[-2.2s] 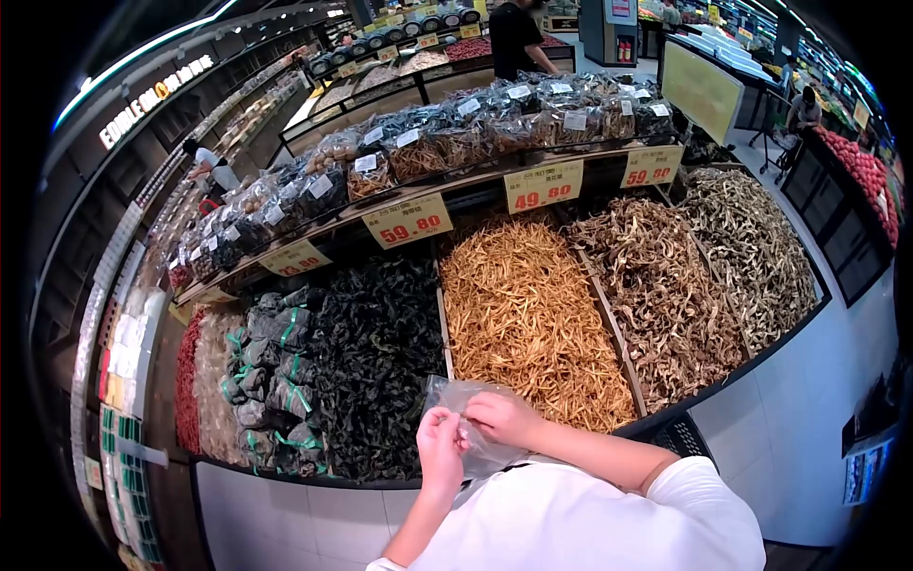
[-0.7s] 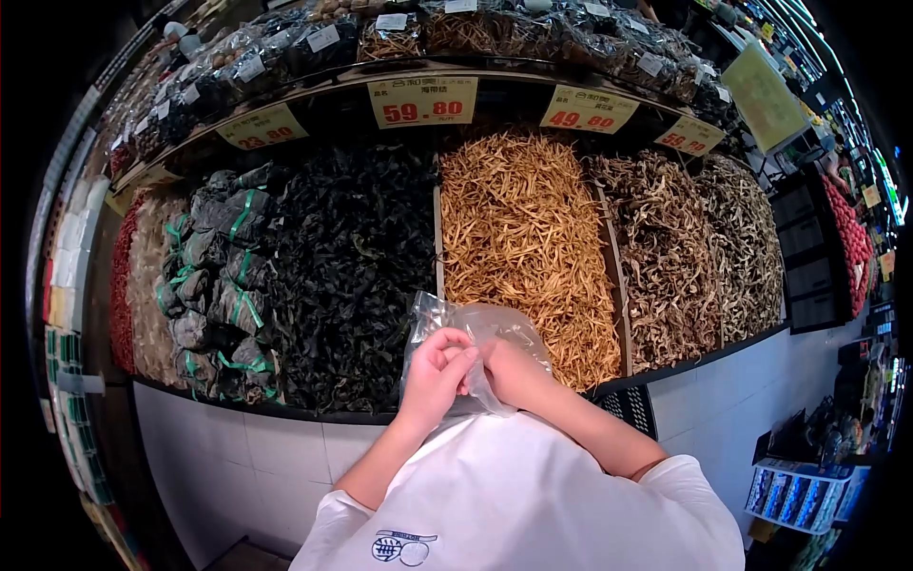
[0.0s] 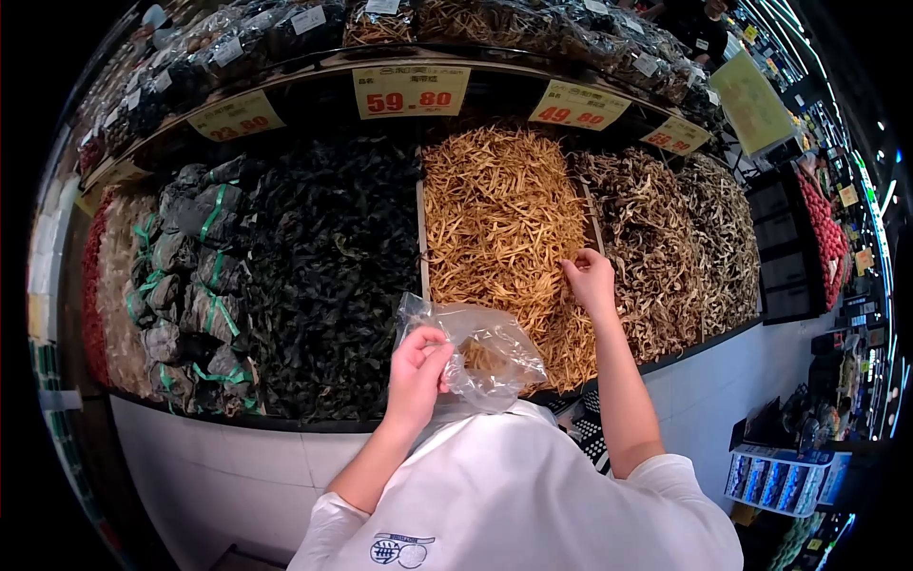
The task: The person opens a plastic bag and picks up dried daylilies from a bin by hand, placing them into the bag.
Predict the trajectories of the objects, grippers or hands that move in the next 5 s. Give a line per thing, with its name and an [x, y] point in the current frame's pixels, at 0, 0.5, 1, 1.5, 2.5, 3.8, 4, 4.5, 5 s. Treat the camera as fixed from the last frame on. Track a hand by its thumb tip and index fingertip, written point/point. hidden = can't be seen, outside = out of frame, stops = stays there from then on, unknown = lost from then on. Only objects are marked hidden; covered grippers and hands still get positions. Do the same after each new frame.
clear plastic bag: [475, 354] [471, 356] [474, 358] [467, 363] [455, 367] [489, 385] [492, 382] [506, 379] [512, 372]
pinch of dried daylilies: [562, 263] [588, 258] [608, 286] [477, 366] hidden hidden hidden hidden hidden
left hand: [448, 344]/[447, 342] [454, 348]/[452, 346] [454, 348]/[451, 344] [461, 356]/[460, 352] [449, 362]/[447, 358] [442, 370]/[441, 370] [442, 371]/[440, 371] [453, 373]/[452, 374] [462, 367]/[462, 368]
right hand: [566, 261]/[576, 256] [591, 260]/[595, 258] [610, 289]/[611, 282] [484, 382]/[484, 372] [461, 382]/[457, 381] [571, 267]/[585, 259] [565, 266]/[573, 263] [571, 265]/[577, 262] [582, 267]/[585, 264]

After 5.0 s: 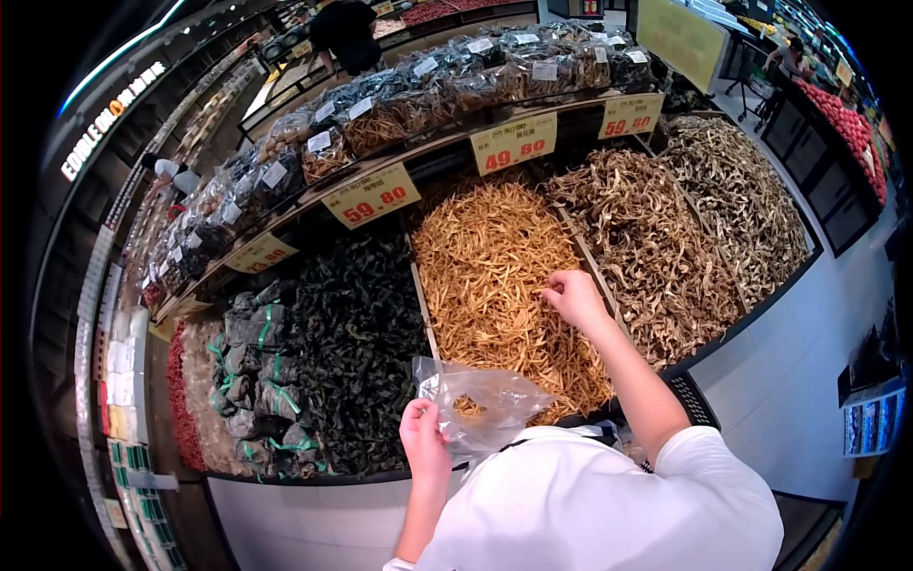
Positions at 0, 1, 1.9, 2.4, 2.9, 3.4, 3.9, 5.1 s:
pinch of dried daylilies: [542, 291] [501, 371] [465, 412] hidden hidden hidden hidden hidden
pinch of dried daylilies: hidden hidden hidden hidden [530, 307] [551, 290] [573, 283] [476, 412]
left hand: [431, 406]/[431, 406] [445, 393]/[444, 394] [450, 403]/[451, 404] [447, 406]/[446, 406] [447, 404]/[449, 406] [449, 408]/[449, 409] [448, 403]/[449, 404] [449, 412]/[447, 412]
right hand: [547, 292]/[553, 288] [517, 372]/[513, 368] [483, 420]/[479, 419] [534, 342]/[535, 329] [529, 311]/[538, 303] [552, 292]/[552, 290] [576, 289]/[574, 283] [498, 425]/[482, 420]

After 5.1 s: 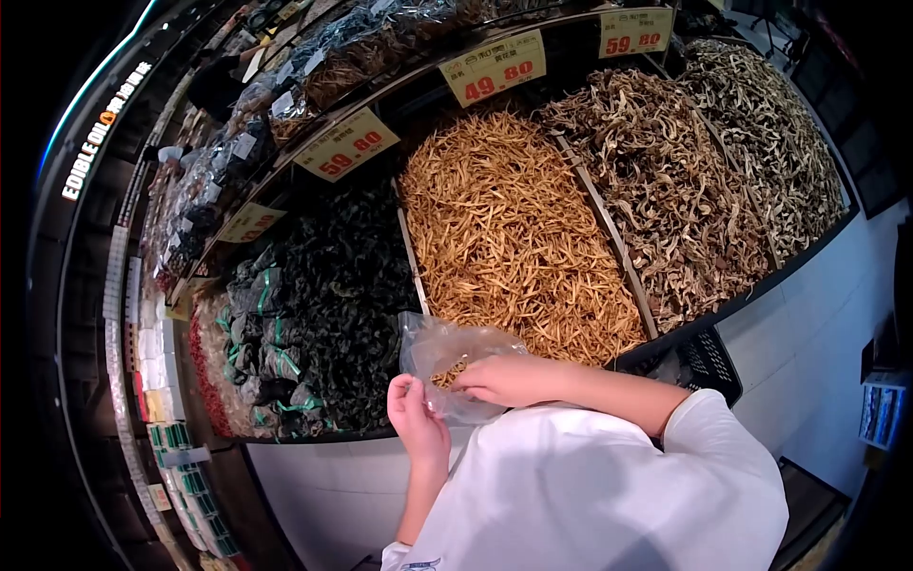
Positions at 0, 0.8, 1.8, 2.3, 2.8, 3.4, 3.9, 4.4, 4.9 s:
clear plastic bag: [456, 365] [466, 365] [465, 366] [444, 367] [453, 366] [452, 366] [437, 372] [428, 384] [415, 389]
pinch of dried daylilies: hidden hidden hidden hidden hidden hidden [523, 248] [536, 254] [462, 375]
right hand: [473, 393]/[459, 385] [516, 251]/[523, 243] [529, 327]/[523, 319] [437, 390]/[434, 386] [493, 340]/[489, 334] [516, 272]/[527, 243] [528, 252]/[527, 245] [541, 259]/[541, 253] [470, 373]/[468, 367]

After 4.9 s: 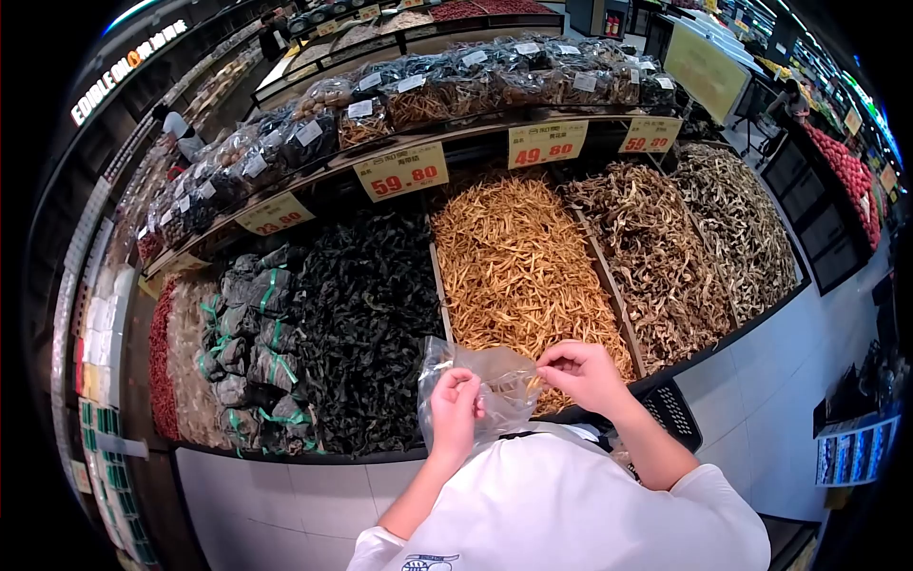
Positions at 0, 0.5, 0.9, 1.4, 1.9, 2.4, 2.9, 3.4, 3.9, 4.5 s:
clear plastic bag: [479, 390] [458, 379] [466, 373] [456, 371] [444, 374] [457, 377] [458, 376] [457, 377] [460, 379] [453, 385]
pinch of dried daylilies: [534, 373] [494, 376] [531, 379] hidden hidden hidden hidden hidden hidden hidden
pinch of dried daylilies: hidden hidden hidden hidden hidden hidden hidden [547, 306] [563, 305] [516, 395]
left hand: [474, 378]/[472, 378] [480, 369]/[479, 367] [476, 362]/[475, 358] [490, 378]/[491, 372] [468, 372]/[467, 366] [459, 369]/[458, 364] [461, 367]/[459, 364] [467, 366]/[466, 364] stops
right hand: [542, 370]/[539, 366] [495, 368]/[492, 366] [530, 370]/[526, 370] [495, 371]/[491, 372] [462, 383]/[458, 380] [516, 334]/[517, 326] [528, 308]/[539, 280] [549, 309]/[551, 300] [566, 308]/[568, 300] [527, 392]/[524, 386]

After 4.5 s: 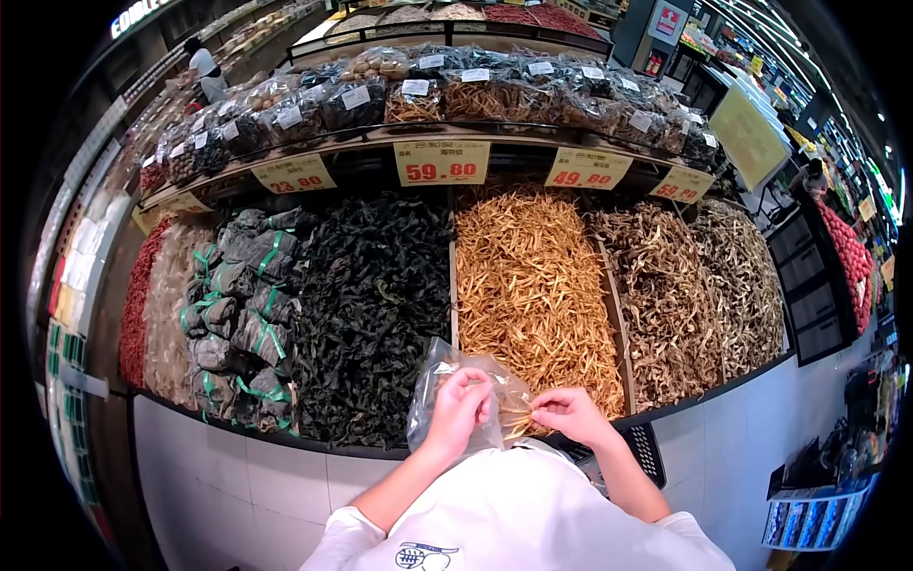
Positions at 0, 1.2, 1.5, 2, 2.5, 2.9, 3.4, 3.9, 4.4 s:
clear plastic bag: [468, 397] [466, 403] [481, 403] [486, 398] [489, 400] [502, 392] [510, 387] [515, 387] [523, 383]
pinch of dried daylilies: hidden hidden hidden hidden hidden [554, 322] [581, 332] hidden hidden
left hand: [488, 384]/[487, 382] [509, 414]/[510, 411] [491, 410]/[490, 408] [476, 407]/[474, 404] [478, 406]/[477, 404] [485, 397]/[484, 395] [491, 387]/[490, 385] [520, 396]/[518, 394] [512, 396]/[511, 393]
right hand: [536, 414]/[533, 408] [479, 392]/[472, 409] [473, 395]/[466, 391] [539, 353]/[548, 344] [513, 332]/[524, 326] [556, 326]/[560, 320] [589, 323]/[584, 320] [493, 394]/[484, 390] [490, 413]/[481, 404]

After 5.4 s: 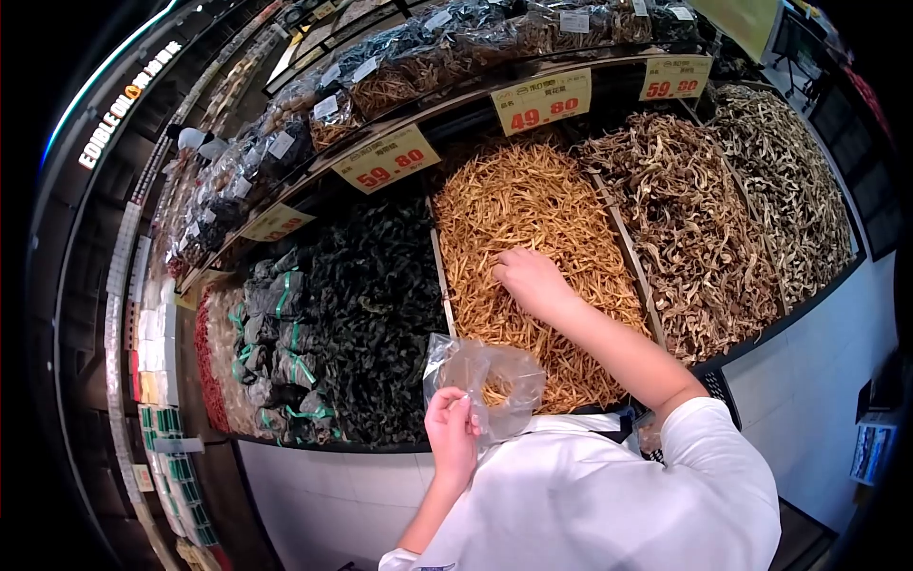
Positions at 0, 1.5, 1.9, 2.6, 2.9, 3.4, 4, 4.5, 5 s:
clear plastic bag: [485, 384] [476, 382] [479, 381] [485, 384] [482, 383] [485, 383] [480, 389] [465, 399] [454, 409]
pinch of dried daylilies: hidden hidden hidden hidden hidden [552, 268] [552, 306] [486, 396] [475, 406]
left hand: [465, 398]/[462, 394] [469, 394]/[467, 392] [464, 396]/[462, 392] [468, 393]/[465, 389] [465, 392]/[464, 388] [469, 390]/[467, 387] [465, 397]/[464, 393] [448, 394]/[449, 392] [439, 407]/[440, 405]
right hand: [511, 281]/[506, 278] [484, 405]/[475, 397] [500, 408]/[489, 402] [542, 265]/[545, 227] [540, 269]/[540, 250] [557, 274]/[559, 264] [555, 311]/[557, 302] [492, 394]/[492, 387] [454, 419]/[457, 426]

